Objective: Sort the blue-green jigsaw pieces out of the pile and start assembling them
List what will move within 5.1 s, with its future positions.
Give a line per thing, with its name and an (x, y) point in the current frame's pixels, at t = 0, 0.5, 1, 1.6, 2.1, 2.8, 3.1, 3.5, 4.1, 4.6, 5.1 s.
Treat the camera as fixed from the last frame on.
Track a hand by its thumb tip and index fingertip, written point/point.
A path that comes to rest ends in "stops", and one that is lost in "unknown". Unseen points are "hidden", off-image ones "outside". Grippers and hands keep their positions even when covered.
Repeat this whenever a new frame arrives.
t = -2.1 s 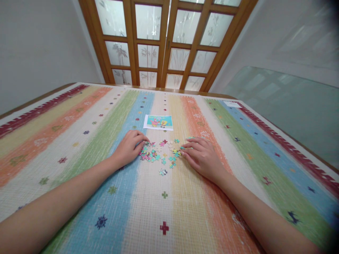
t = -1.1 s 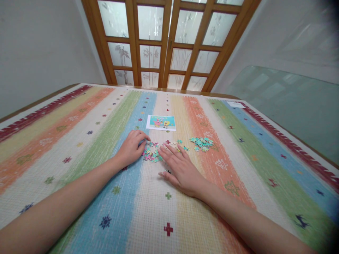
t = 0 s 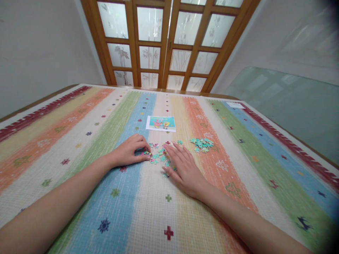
left hand: (150, 159)/(150, 153) (150, 158)/(150, 153) (150, 157)/(150, 154) (150, 157)/(150, 153) (150, 157)/(150, 154) (150, 155)/(148, 154) (151, 146)/(151, 150) (155, 149)/(153, 154) (147, 158)/(147, 154) (147, 161)/(150, 158) (146, 141)/(146, 143)
right hand: (165, 168)/(164, 148) (162, 154)/(159, 152) (162, 147)/(160, 148) (159, 152)/(159, 154) (161, 154)/(159, 155) (212, 140)/(207, 138) (183, 147)/(178, 146) (160, 152)/(158, 153) (168, 160)/(169, 159) stops

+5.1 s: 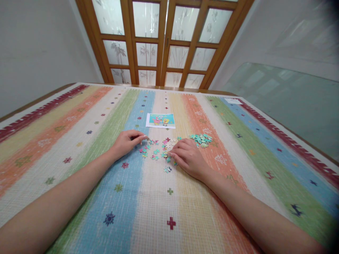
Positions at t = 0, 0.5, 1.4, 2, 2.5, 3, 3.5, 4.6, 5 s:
pile of multicolored jigsaw pieces: (159, 152) (159, 152) (159, 152) (174, 150) (172, 151) (171, 151) (164, 151) stops
left hand: (146, 138)/(146, 140) (149, 143)/(150, 143) (150, 146)/(148, 152) (164, 171)/(177, 157) (157, 160)/(164, 159) (156, 155)/(161, 155) (149, 137)/(151, 141) stops
right hand: (170, 154)/(170, 156) (171, 154)/(170, 156) (182, 142)/(179, 151) (189, 138)/(183, 148) (191, 138)/(184, 148) (192, 138)/(186, 147) (193, 138)/(186, 148) (182, 145)/(177, 144) (174, 157)/(167, 150)

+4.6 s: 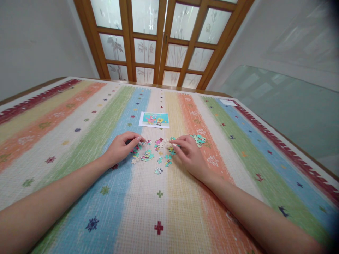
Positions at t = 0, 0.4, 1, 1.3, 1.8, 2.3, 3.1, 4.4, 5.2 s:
left hand: (141, 138)/(143, 142) (141, 139)/(144, 143) (141, 139)/(143, 143) (141, 139)/(144, 142) (141, 138)/(144, 142) (141, 139)/(144, 142) (142, 139)/(144, 143) (141, 139)/(144, 143) (152, 176)/(151, 138)
right hand: (174, 146)/(170, 144) (165, 158)/(159, 150) (177, 151)/(172, 134) (176, 152)/(173, 131) (181, 151)/(185, 128) (193, 145)/(183, 128) (179, 153)/(176, 151) (182, 159)/(172, 155) (166, 155)/(165, 138)

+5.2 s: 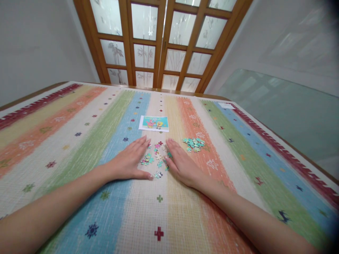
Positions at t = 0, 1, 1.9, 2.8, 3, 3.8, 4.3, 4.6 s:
pile of multicolored jigsaw pieces: (156, 157) (164, 157) (154, 153) (129, 152) (115, 157) (120, 151) (124, 147) (124, 147)
left hand: (152, 180)/(151, 142) (170, 170)/(165, 137) (153, 162)/(159, 158) (174, 156)/(177, 148) (150, 151)/(155, 148) (144, 153)/(151, 146) (153, 163)/(160, 159) (165, 182)/(173, 178)
right hand: (166, 159)/(165, 142) (171, 148)/(169, 130) (213, 147)/(215, 134) (219, 148)/(219, 135) (218, 148)/(219, 135) (215, 147)/(215, 136) (195, 145)/(194, 137) (182, 145)/(183, 134)

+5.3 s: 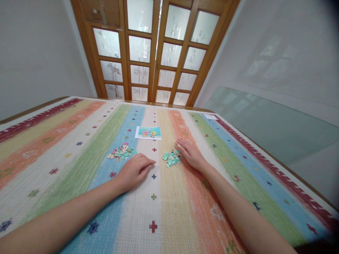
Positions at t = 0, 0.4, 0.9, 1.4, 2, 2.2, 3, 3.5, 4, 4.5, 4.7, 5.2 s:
cartoon reference picture card: (148, 133) (148, 133) (148, 133) (148, 133) (163, 138) stops
pile of blue-green jigsaw pieces: (172, 158) (170, 160) (162, 168) (163, 169) (163, 169) (163, 169) (162, 169) (162, 169) (161, 169) (161, 168) (157, 169) (157, 167)
left hand: (151, 167)/(156, 165) (150, 167)/(156, 164) (150, 167)/(156, 159) (154, 173)/(159, 163) (154, 172)/(159, 164) (157, 182)/(159, 165) (155, 174)/(155, 168) (153, 171)/(155, 167) (155, 176)/(154, 164) (153, 174)/(147, 167) (153, 175)/(146, 169) (146, 161)/(149, 158)
right hand: (178, 148)/(174, 143) (173, 156)/(167, 151) (168, 156)/(161, 152) (160, 144)/(155, 138) (174, 152)/(169, 146) (177, 151)/(171, 144) (168, 163)/(165, 159) (168, 164)/(166, 162) (175, 158)/(174, 161) (176, 160)/(173, 159) (167, 174)/(161, 169) (162, 184)/(154, 173)

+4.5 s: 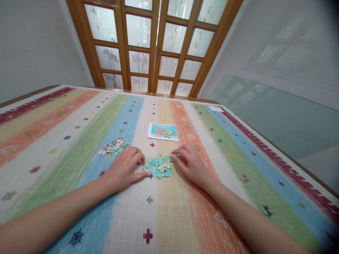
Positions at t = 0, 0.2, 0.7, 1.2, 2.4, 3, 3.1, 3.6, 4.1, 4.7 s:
pile of blue-green jigsaw pieces: (159, 167) (154, 167) (155, 165) (160, 167) (158, 166) (157, 167) (157, 167) (170, 167) (159, 167) (161, 166)
left hand: (149, 173)/(143, 165) (149, 174)/(142, 168) (142, 158)/(146, 155) (141, 159)/(146, 156) stops
right hand: (176, 157)/(173, 156) (166, 174)/(158, 168) (160, 185)/(151, 172) (175, 169)/(166, 166) (162, 185)/(157, 162) (156, 180)/(152, 159) (158, 179)/(154, 159) (178, 162)/(174, 156) (162, 173)/(157, 160) (163, 163)/(162, 152)

